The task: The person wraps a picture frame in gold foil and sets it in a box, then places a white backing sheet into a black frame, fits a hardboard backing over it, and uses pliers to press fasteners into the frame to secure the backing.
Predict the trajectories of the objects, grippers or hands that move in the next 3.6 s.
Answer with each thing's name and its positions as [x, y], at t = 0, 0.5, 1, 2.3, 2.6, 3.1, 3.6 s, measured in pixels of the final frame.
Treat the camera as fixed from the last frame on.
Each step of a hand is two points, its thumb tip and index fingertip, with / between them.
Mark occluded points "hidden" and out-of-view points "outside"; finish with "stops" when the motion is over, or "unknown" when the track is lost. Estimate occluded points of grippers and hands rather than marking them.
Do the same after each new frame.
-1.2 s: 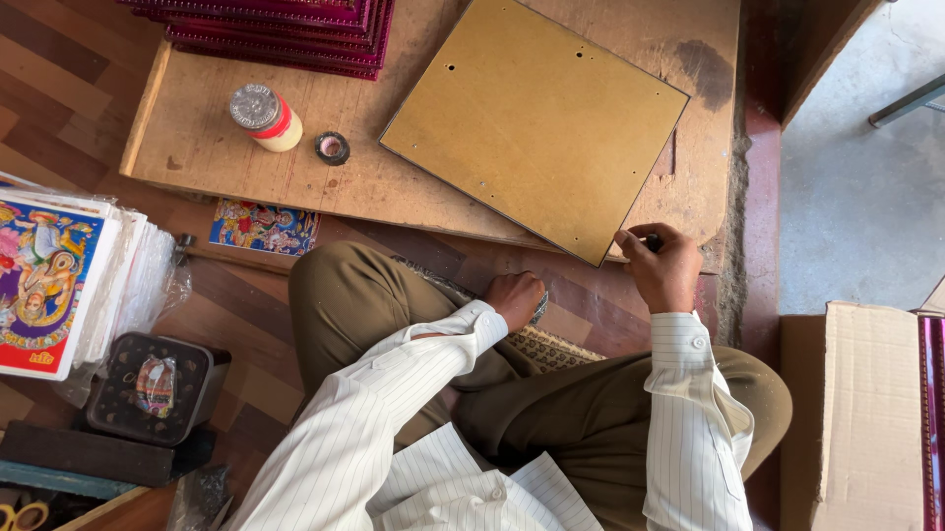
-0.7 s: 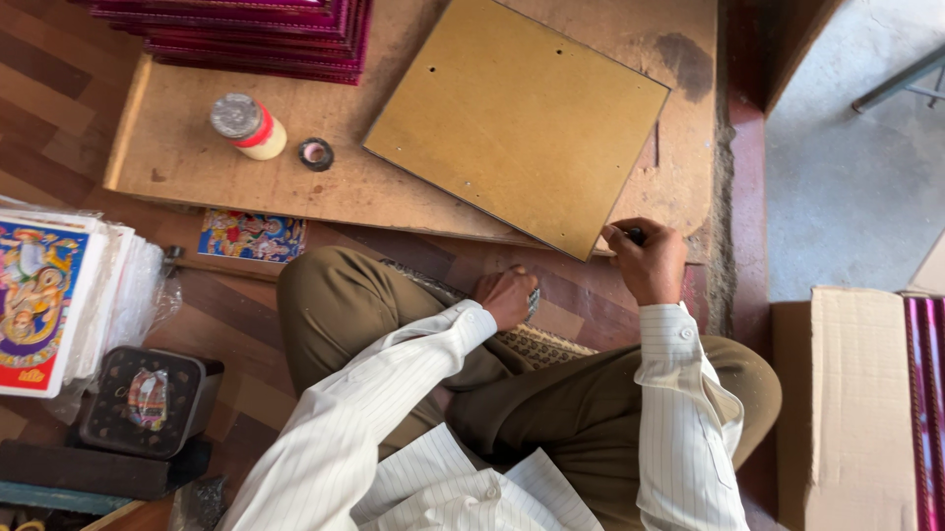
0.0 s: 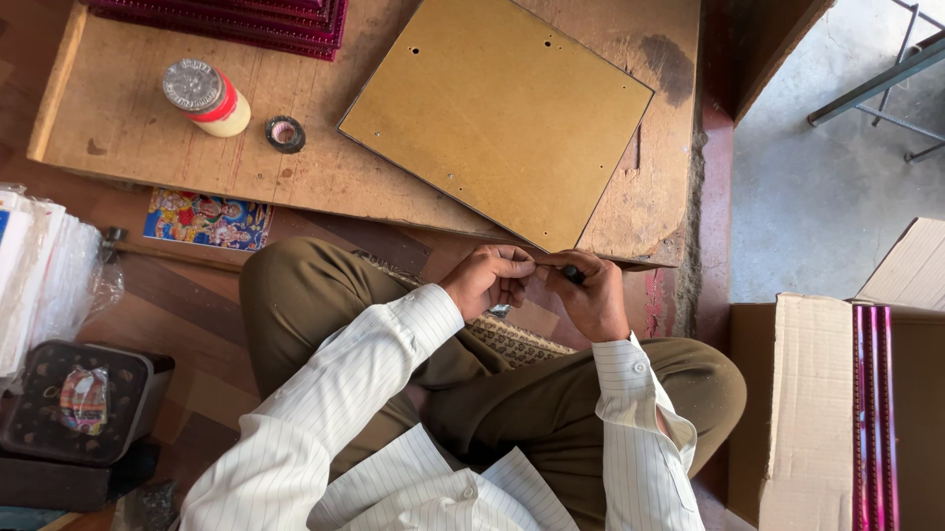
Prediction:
small black-handled screwdriver: [571, 273] [571, 247] [586, 249] [594, 230] [609, 222] [596, 223] [591, 226]
left hand: [528, 261]/[531, 268] [534, 220]/[537, 214] [535, 222]/[537, 219] [539, 228]/[530, 221] [535, 223]/[530, 217] [533, 225]/[535, 223] [533, 225]/[535, 224]
right hand: [548, 275]/[538, 260] [562, 239]/[557, 232] [567, 240]/[567, 228] [584, 224]/[608, 189] [608, 226]/[638, 191] [591, 228]/[614, 191] [591, 231]/[611, 193]

